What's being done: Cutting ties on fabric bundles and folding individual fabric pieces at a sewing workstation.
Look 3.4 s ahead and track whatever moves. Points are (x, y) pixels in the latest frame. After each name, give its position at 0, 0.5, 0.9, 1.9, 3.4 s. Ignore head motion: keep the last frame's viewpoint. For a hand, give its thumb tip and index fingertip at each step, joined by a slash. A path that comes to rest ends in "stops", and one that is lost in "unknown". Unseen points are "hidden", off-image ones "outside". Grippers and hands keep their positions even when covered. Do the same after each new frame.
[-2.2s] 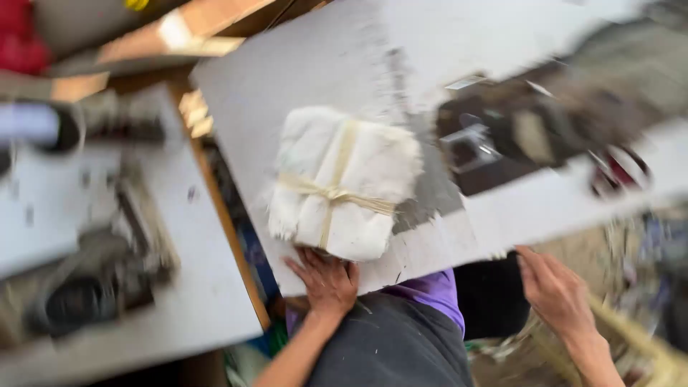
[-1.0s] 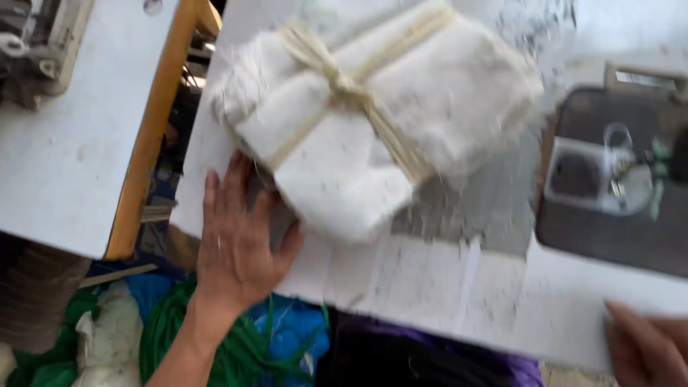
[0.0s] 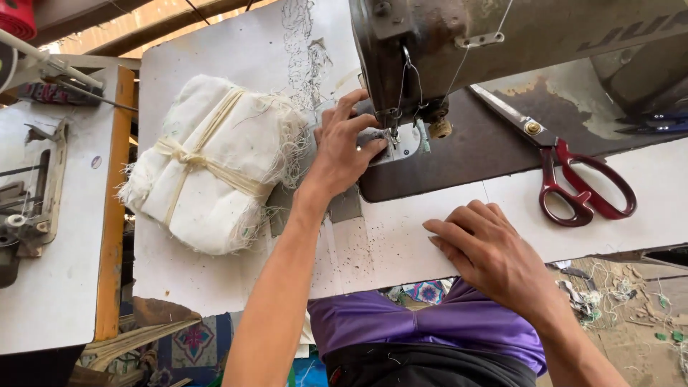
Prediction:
left hand: (385, 143)/(384, 136) (376, 157)/(379, 145) (366, 149)/(374, 113) (212, 82)/(215, 91) unknown

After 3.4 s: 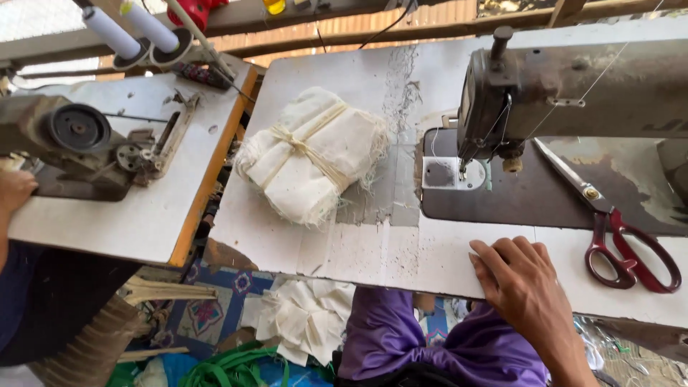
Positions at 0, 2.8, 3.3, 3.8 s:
stack of white frayed fabric pieces: (312, 154) (338, 189) (350, 199) (349, 205)
red-handled scissors: (602, 206) (379, 273) stops
knotted beige tie: (296, 142) (307, 174) (318, 184) (310, 181)
right hand: (477, 267)/(475, 250) (378, 312)/(379, 278) (382, 313)/(380, 276) (389, 296)/(405, 272)

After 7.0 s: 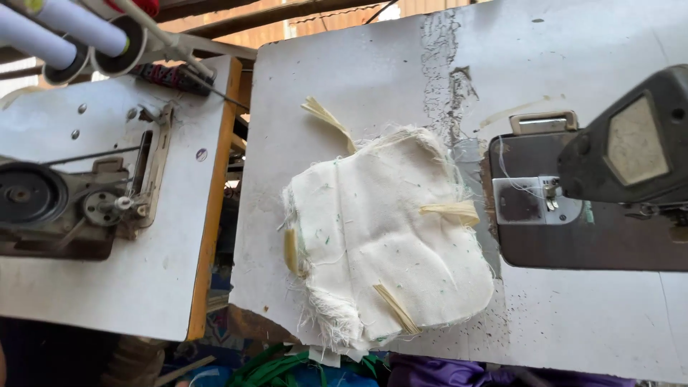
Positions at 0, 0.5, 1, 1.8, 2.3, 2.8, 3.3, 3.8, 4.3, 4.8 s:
stack of white frayed fabric pieces: (387, 236) (388, 232) (385, 241) (374, 242) (380, 196) (387, 189) (380, 198) (385, 204) (355, 212) (354, 218)
right hand: (331, 316)/(327, 307) (584, 321)/(567, 298) (562, 340)/(526, 312) (420, 226)/(379, 208) (459, 254)/(437, 247) (386, 245)/(373, 240) (370, 250)/(367, 226) (407, 276)/(388, 266) (428, 308)/(404, 264) (410, 269)/(413, 263)

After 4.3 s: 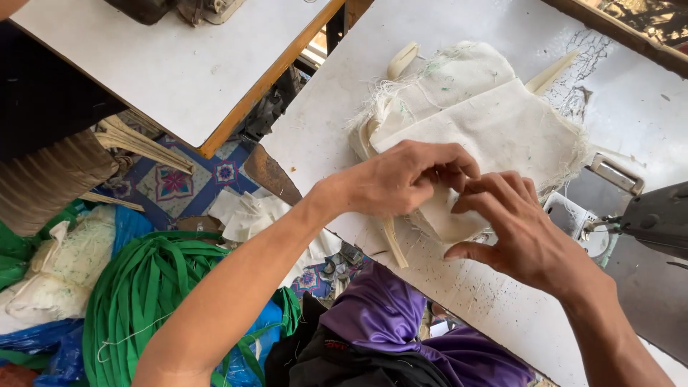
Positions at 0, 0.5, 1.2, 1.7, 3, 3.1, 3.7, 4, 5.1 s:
left hand: (430, 182)/(474, 183) (442, 225)/(495, 189) (464, 193)/(501, 150) (463, 176)/(476, 186) (459, 204)/(463, 207) (458, 202)/(433, 202) (470, 192)/(448, 200) (453, 164)/(455, 149) (440, 154)/(458, 153)
right hand: (449, 260)/(453, 214) (472, 216)/(469, 215) (471, 210)/(471, 217) (449, 250)/(459, 226) (472, 202)/(474, 212) (483, 194)/(480, 202) (472, 214)/(464, 208) (494, 196)/(496, 199) (451, 230)/(454, 223)

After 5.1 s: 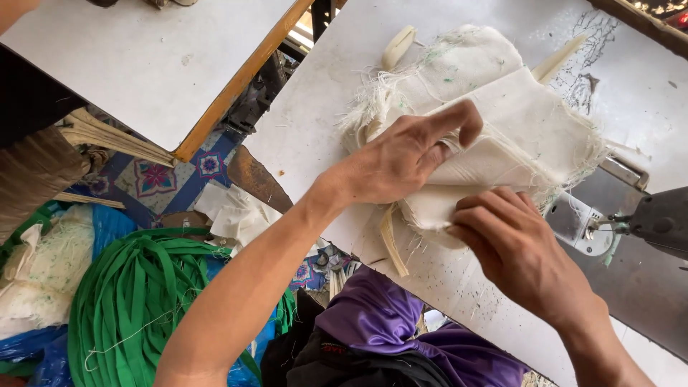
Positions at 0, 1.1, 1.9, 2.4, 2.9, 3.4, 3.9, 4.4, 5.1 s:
left hand: (438, 151)/(459, 152) (441, 146)/(452, 163) (454, 228)/(461, 206) (447, 157)/(457, 140) (441, 206)/(460, 212) (459, 185)/(441, 198) (459, 178)/(437, 190) (471, 134)/(485, 72) (455, 146)/(478, 148)
right hand: (450, 233)/(453, 225) (444, 244)/(451, 230) (474, 216)/(476, 219) (447, 243)/(454, 237) (468, 228)/(463, 242) (498, 220)/(511, 204) (457, 228)/(457, 229) (446, 251)/(464, 219) (449, 233)/(457, 228)

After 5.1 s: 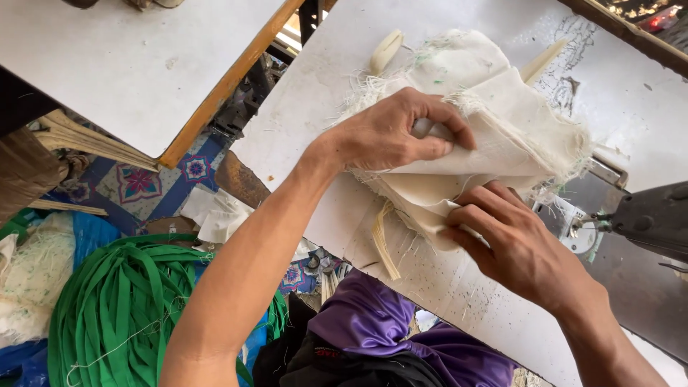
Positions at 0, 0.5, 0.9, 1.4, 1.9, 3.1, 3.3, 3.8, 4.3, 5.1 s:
left hand: (447, 148)/(470, 149) (461, 171)/(458, 144) (451, 139)/(466, 106) (437, 135)/(463, 164) (463, 176)/(473, 175) (446, 143)/(468, 149) (446, 141)/(468, 150) (446, 145)/(469, 153) (446, 150)/(469, 158) (464, 141)/(467, 128)
right hand: (443, 234)/(450, 230) (482, 171)/(493, 158) (446, 259)/(457, 215) (474, 212)/(468, 216) (483, 218)/(475, 205) (454, 234)/(463, 229) (478, 211)/(480, 201) (452, 232)/(445, 219) (468, 233)/(452, 221) (447, 216)/(449, 216)

